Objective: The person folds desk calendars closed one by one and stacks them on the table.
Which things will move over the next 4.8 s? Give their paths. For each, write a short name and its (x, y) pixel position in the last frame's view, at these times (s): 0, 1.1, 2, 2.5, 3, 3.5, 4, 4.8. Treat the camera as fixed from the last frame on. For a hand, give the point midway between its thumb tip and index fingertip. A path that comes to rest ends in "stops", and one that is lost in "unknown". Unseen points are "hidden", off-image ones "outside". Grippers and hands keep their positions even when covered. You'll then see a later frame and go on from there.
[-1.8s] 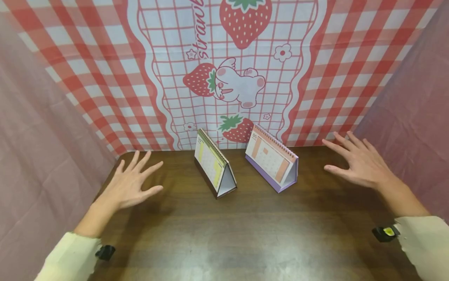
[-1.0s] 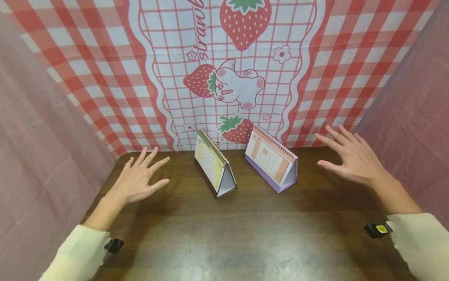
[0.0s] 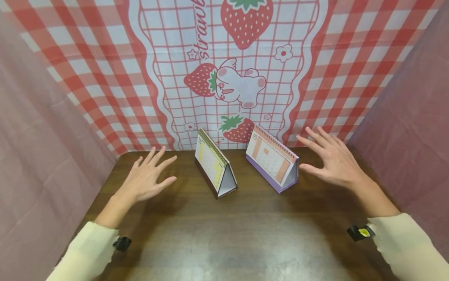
right hand: (300, 152) (284, 155) (264, 160) (257, 161) (254, 161) (251, 159) (252, 158) (248, 165)

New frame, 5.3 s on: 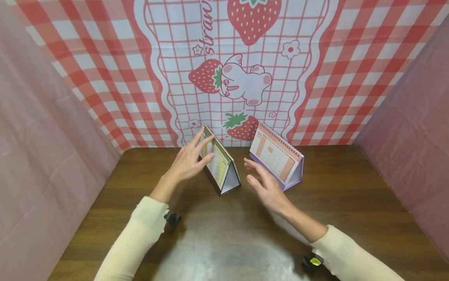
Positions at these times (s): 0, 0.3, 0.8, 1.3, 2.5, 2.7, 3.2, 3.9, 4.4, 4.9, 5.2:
right hand: (249, 168) (248, 171) (244, 174) (241, 175) (241, 175) (241, 175) (241, 175) (243, 175) (244, 173) (246, 167) (245, 164)

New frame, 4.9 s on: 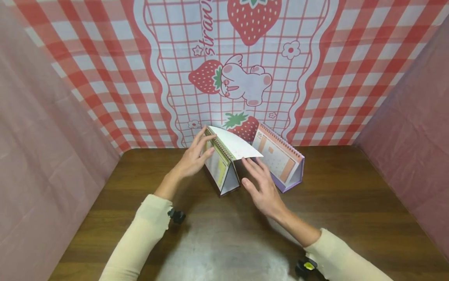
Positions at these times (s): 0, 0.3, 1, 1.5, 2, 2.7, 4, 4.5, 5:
left hand: (221, 141) (221, 141) (220, 140) (218, 139) (208, 127) (179, 120) (182, 142) (192, 146) (198, 135)
right hand: (247, 168) (245, 165) (240, 159) (235, 162) (233, 164) (222, 173) (225, 183) (226, 183) (235, 173)

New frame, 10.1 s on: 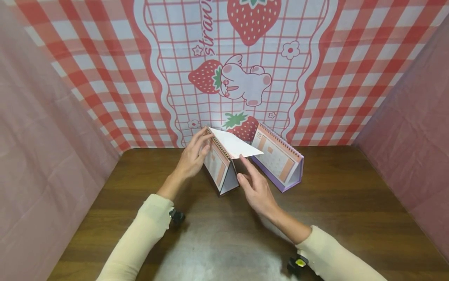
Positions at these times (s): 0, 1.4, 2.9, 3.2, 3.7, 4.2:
left hand: (216, 139) (190, 127) (200, 140) (205, 138) (214, 138) (216, 140)
right hand: (243, 165) (226, 171) (227, 183) (236, 177) (248, 170) (243, 175)

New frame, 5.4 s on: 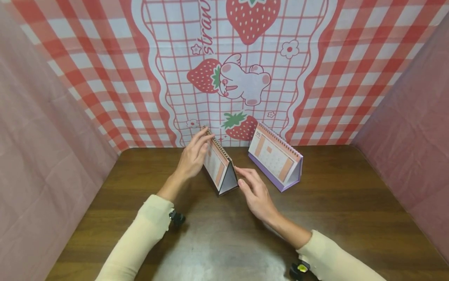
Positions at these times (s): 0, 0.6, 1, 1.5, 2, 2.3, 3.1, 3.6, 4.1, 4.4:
right hand: (240, 174) (240, 173) (241, 173) (241, 173) (241, 172) (241, 172) (240, 172) (241, 172) (245, 166) (244, 165)

